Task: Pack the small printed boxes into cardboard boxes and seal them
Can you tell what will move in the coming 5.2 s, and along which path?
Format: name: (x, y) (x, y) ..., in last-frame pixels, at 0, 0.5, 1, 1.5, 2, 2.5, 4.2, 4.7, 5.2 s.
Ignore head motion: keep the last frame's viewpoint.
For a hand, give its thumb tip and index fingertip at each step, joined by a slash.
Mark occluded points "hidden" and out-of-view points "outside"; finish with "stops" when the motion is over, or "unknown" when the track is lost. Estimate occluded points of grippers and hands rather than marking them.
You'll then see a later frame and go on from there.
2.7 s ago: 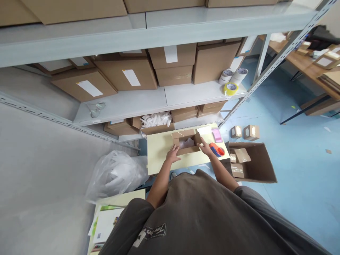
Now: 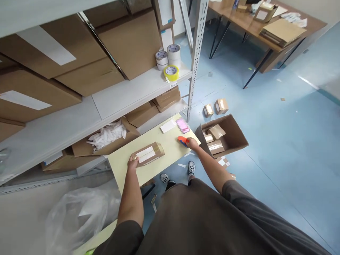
small brown cardboard box: (148, 154) (152, 153) (155, 153) (153, 155) stops
orange and blue tape dispenser: (184, 142) (175, 139) (141, 158) (143, 159) (145, 159) (139, 157) (143, 158) (144, 158) (152, 153)
right hand: (186, 143)/(185, 143) (177, 143)/(177, 140) (144, 160)/(150, 155) (146, 160)/(152, 155) (147, 160)/(153, 155) (143, 159)/(148, 154) (146, 159)/(152, 153) (146, 158)/(152, 153) (152, 156)/(158, 149)

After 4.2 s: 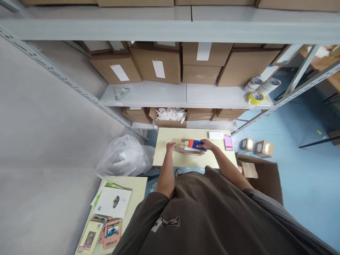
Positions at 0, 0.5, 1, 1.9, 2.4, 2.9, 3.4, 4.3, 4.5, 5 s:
small brown cardboard box: (193, 148) (193, 148) (192, 147) (191, 145) (187, 144) (203, 146) (193, 144) (205, 149) (206, 149) (200, 146)
orange and blue tape dispenser: (197, 145) (196, 145) (202, 145) (206, 143) (191, 139) (214, 144) (213, 146) (209, 148) (221, 152) (225, 151)
right hand: (196, 147)/(201, 146) (195, 146)/(199, 146) (200, 148)/(205, 146) (205, 143)/(211, 144) (188, 139)/(196, 140) (213, 146)/(220, 145) (210, 145)/(217, 147) (207, 149)/(214, 149) (219, 152)/(226, 153) (222, 151)/(229, 153)

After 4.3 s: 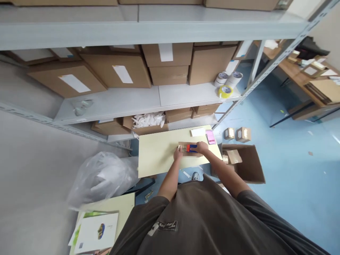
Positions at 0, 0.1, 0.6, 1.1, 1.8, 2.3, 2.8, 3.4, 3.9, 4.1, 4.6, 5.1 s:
small brown cardboard box: (190, 149) (191, 149) (185, 147) (172, 149) (183, 148) (182, 148) (182, 147) (179, 141) stops
orange and blue tape dispenser: (193, 148) (205, 149) (207, 147) (178, 144) (205, 147) (206, 150) stops
left hand: (180, 147)/(180, 148) (182, 146)/(182, 147) (174, 145)/(175, 148) (165, 142)/(165, 143) (178, 144)/(177, 145) (178, 144)/(177, 144) (179, 144)/(176, 143) (177, 150)/(175, 148) (184, 141)/(182, 135) (193, 135)/(192, 131) (193, 132)/(191, 132) (194, 131)/(194, 131)
right hand: (190, 149)/(197, 147) (203, 150)/(209, 148) (205, 148)/(212, 148) (175, 148)/(183, 144) (203, 148)/(209, 145) (206, 153)/(207, 152) (189, 147)/(189, 144) (184, 154)/(185, 148) (199, 145)/(200, 137) (202, 139)/(202, 131) (199, 140)/(196, 133) (201, 134)/(202, 131)

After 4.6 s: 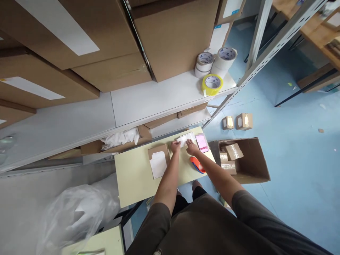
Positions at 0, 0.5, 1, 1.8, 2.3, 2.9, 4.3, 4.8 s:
strip of white labels: (185, 140) (185, 141) (187, 143) (181, 153) (187, 145) (186, 142) stops
white adhesive label: hidden hidden hidden (167, 163) (156, 163) (143, 167) (146, 193) (155, 193)
left hand: (180, 141)/(178, 141) (180, 143)/(180, 143) (184, 147)/(184, 147) (165, 159)/(164, 157) (151, 163)/(151, 163) (142, 171)/(142, 169) (142, 210)/(145, 197) (159, 198)/(159, 185)
right hand: (188, 150)/(185, 141) (190, 144)/(191, 139) (183, 152)/(182, 149) (180, 157)/(182, 154) (180, 152)/(183, 150) (154, 170)/(156, 168) (153, 195)/(158, 194) (154, 203)/(158, 198)

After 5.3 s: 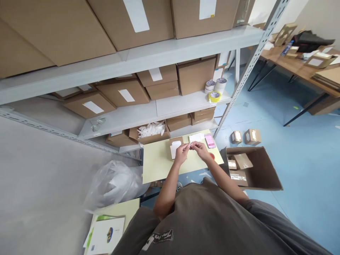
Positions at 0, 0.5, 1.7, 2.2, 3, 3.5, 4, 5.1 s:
white adhesive label: (189, 145) (198, 148) (195, 149) (194, 148) (192, 147) (194, 149) (171, 142) (136, 149)
label backing paper: hidden hidden hidden hidden hidden (200, 148) (195, 144) (151, 130)
left hand: (190, 145)/(192, 144) (199, 149)/(198, 147) (196, 149)/(197, 147) (194, 148)/(196, 147) (188, 144)/(190, 146) (196, 147)/(195, 152) (165, 140)/(167, 144) (134, 152)/(136, 152)
right hand: (190, 145)/(190, 148) (198, 148)/(197, 150) (197, 148)/(196, 149) (195, 148)/(195, 148) (196, 148)/(197, 148) (198, 146)/(199, 148) (198, 144)/(202, 147) (150, 135)/(155, 138)

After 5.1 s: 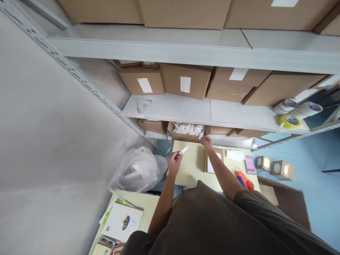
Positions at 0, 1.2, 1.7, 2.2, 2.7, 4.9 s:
small brown cardboard box: (214, 161) (214, 161) (214, 161) (214, 161) (214, 161) (217, 154)
white adhesive label: (183, 151) (224, 168) (220, 162) (219, 162) (219, 163) hidden
left hand: (182, 153)/(181, 153) (221, 175)/(220, 180) (217, 168)/(215, 171) (217, 169)/(215, 172) (217, 170)/(214, 171) (216, 163)/(208, 152)
right hand: (201, 139)/(202, 143) (227, 175)/(227, 171) (221, 169)/(225, 167) (221, 169)/(225, 168) (220, 169)/(224, 168) (221, 167)/(225, 160)

